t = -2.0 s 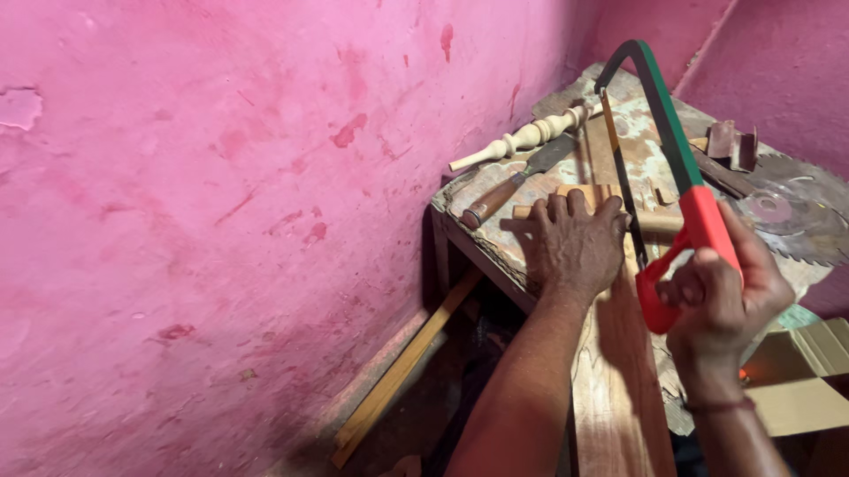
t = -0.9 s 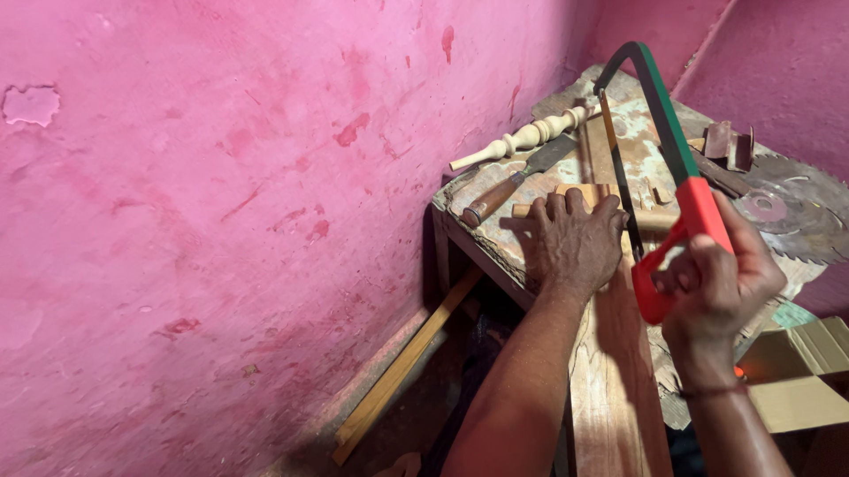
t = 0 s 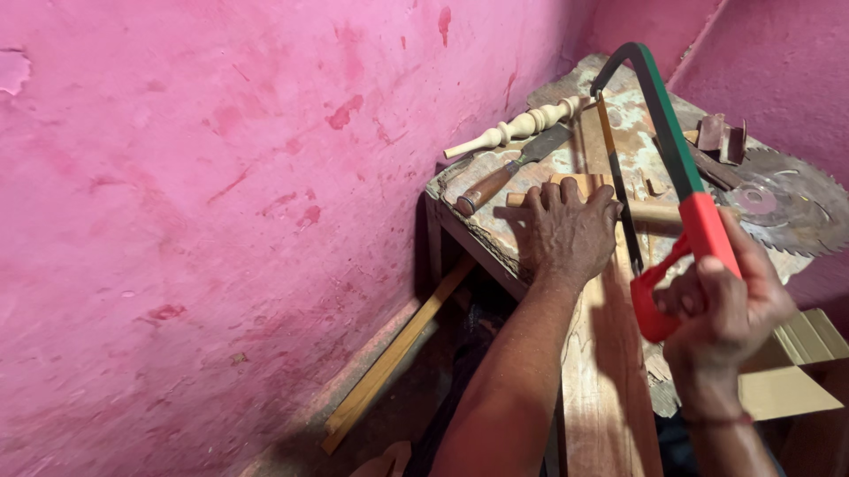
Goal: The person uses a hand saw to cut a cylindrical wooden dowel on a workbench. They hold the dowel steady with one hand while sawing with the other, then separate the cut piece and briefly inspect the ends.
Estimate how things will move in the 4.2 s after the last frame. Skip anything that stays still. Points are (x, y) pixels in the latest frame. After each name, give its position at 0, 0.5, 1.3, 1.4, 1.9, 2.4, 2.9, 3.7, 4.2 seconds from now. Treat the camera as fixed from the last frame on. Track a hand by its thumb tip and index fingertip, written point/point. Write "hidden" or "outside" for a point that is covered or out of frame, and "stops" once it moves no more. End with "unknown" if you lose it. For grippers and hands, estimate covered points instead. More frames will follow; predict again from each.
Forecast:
green hacksaw with red handle: (678, 156) (671, 126) (661, 121) (664, 132) (665, 132) (686, 178) (675, 130) (675, 134) (664, 118)
right hand: (712, 258)/(719, 209) (702, 212)/(699, 160) (695, 211)/(689, 166) (695, 226)/(696, 173) (694, 228)/(697, 178) (718, 309)/(728, 251) (702, 227)/(708, 182) (702, 236)/(705, 186) (694, 216)/(698, 165)

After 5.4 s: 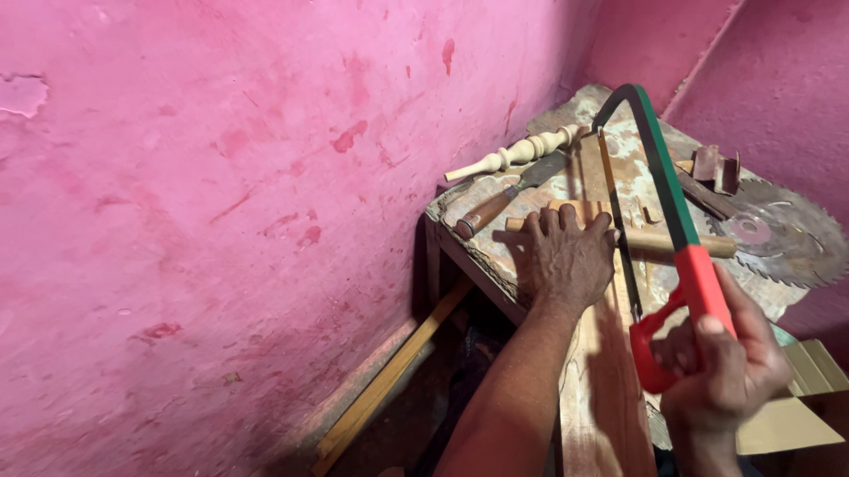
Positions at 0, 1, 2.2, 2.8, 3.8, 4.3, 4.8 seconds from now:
green hacksaw with red handle: (674, 203) (673, 202) (665, 169) (663, 153) (673, 185) (663, 159) (681, 217)
right hand: (709, 321)/(713, 268) (706, 313)/(716, 262) (696, 259)/(700, 214) (695, 237)/(690, 194) (709, 295)/(710, 243) (691, 251)/(694, 201) (720, 352)/(727, 293)

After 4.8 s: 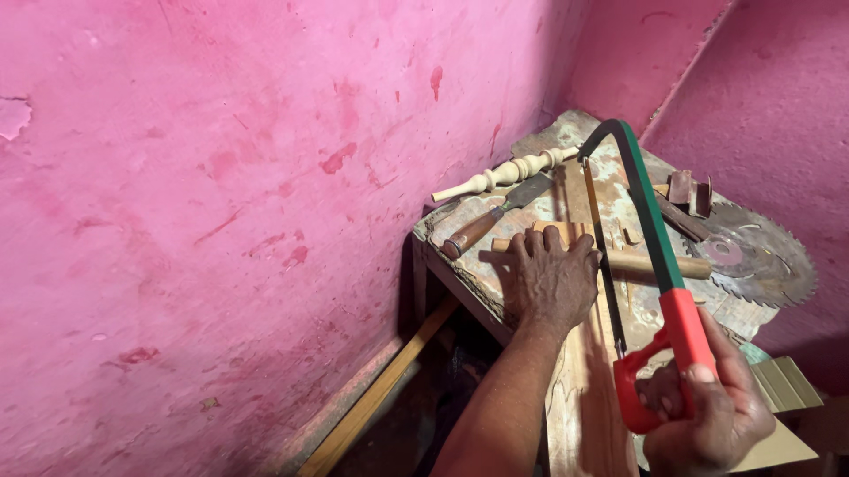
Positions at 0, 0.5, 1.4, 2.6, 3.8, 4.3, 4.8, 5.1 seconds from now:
green hacksaw with red handle: (658, 244) (646, 198) (657, 230) (641, 200) (646, 238) (637, 183) (654, 242) (642, 184)
right hand: (697, 376)/(702, 318) (678, 289)/(678, 244) (694, 340)/(698, 287) (673, 296)/(673, 253) (684, 355)/(694, 306) (665, 268)/(665, 227) (694, 365)/(695, 312) (673, 266)/(672, 227)

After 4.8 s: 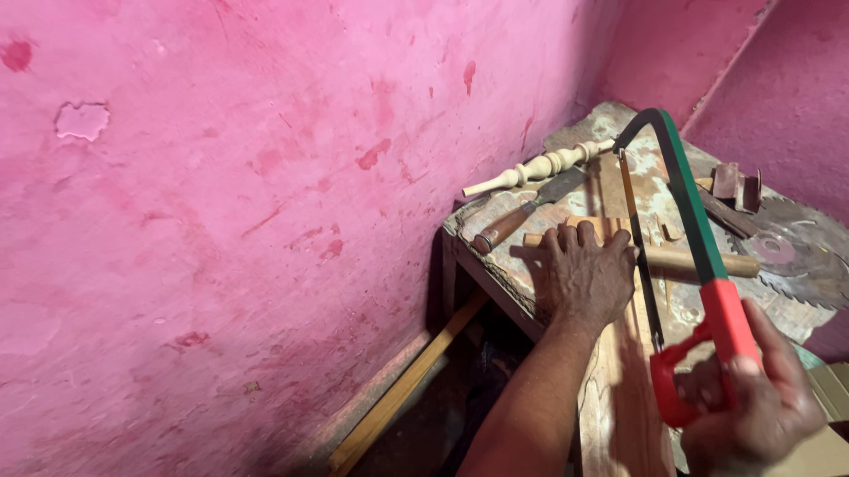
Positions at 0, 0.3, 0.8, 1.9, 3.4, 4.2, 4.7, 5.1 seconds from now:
green hacksaw with red handle: (699, 235) (687, 173) (702, 232) (794, 214) (818, 240) (822, 240) (834, 244) (846, 238)
long cylindrical wooden dowel: (638, 254) (639, 251) (639, 253) (644, 249) (653, 250) (653, 247) (659, 249) (650, 226)
left hand: (635, 251)/(616, 242) (638, 247)/(619, 234) (635, 248)/(621, 238) (636, 256)/(613, 237) (642, 264)/(633, 235) (650, 260)/(652, 234) (650, 262)/(658, 234) (652, 239)/(654, 209)
right hand: (741, 362)/(743, 307) (719, 260)/(720, 218) (744, 355)/(743, 303) outside/(831, 383) outside outside outside outside

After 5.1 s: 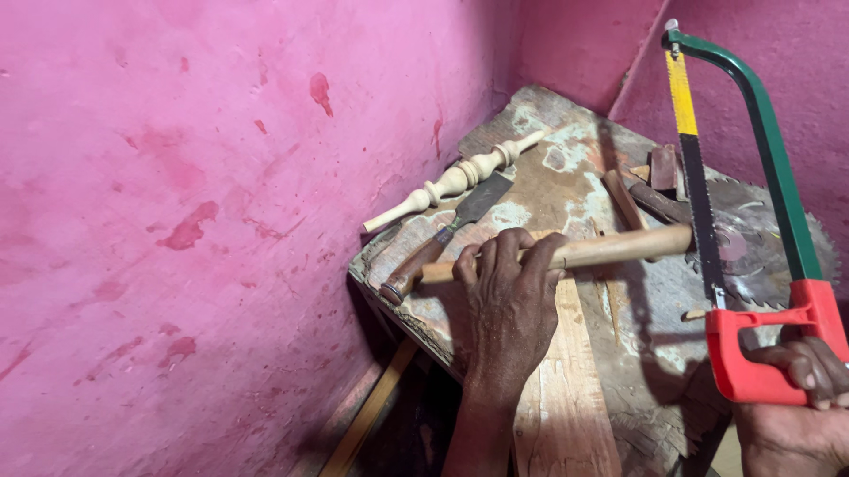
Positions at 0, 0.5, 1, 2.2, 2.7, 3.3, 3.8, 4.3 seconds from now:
green hacksaw with red handle: (788, 212) (762, 205) (684, 198) (679, 204) (794, 200) (823, 197) (707, 195) (687, 195)
long cylindrical wooden dowel: (557, 256) (509, 216) (538, 228) (550, 253) (548, 261) stops
left hand: (562, 271)/(558, 235) (508, 221)/(511, 213) (532, 224)/(542, 218) (534, 237)/(553, 234) (541, 233)/(543, 235) stops
right hand: (842, 383)/(840, 411) (780, 335)/(773, 357) (751, 319)/(725, 338) (753, 340)/(748, 356) (791, 344)/(783, 361) (816, 341)/(807, 364) (779, 347)/(770, 362) (764, 339)/(753, 350)

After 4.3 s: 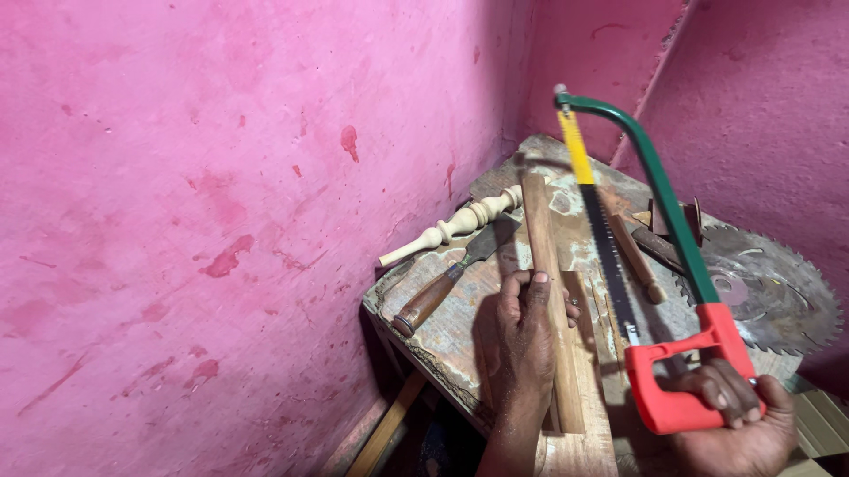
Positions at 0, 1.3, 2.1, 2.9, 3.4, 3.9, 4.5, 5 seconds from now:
green hacksaw with red handle: (687, 246) (607, 229) (611, 228) (617, 248) (633, 240) (724, 251) (730, 273) (756, 293)
long cylindrical wooden dowel: (552, 302) (530, 302) (528, 297) (534, 292) (541, 290) (489, 298) (560, 341) (580, 322)
left hand: (541, 274)/(552, 281) (553, 284)/(537, 268) (554, 284)/(541, 268) (565, 289)/(547, 267) (559, 281)/(556, 264) (498, 302)/(488, 277) (559, 359)/(555, 327) (576, 330)/(590, 315)
right hand: (769, 391)/(759, 403) (728, 331)/(649, 319) outside/(762, 285) (688, 328)/(666, 298) (651, 331)/(637, 324) (716, 350)/(704, 345) (709, 365)/(689, 356) (734, 397)/(717, 390)

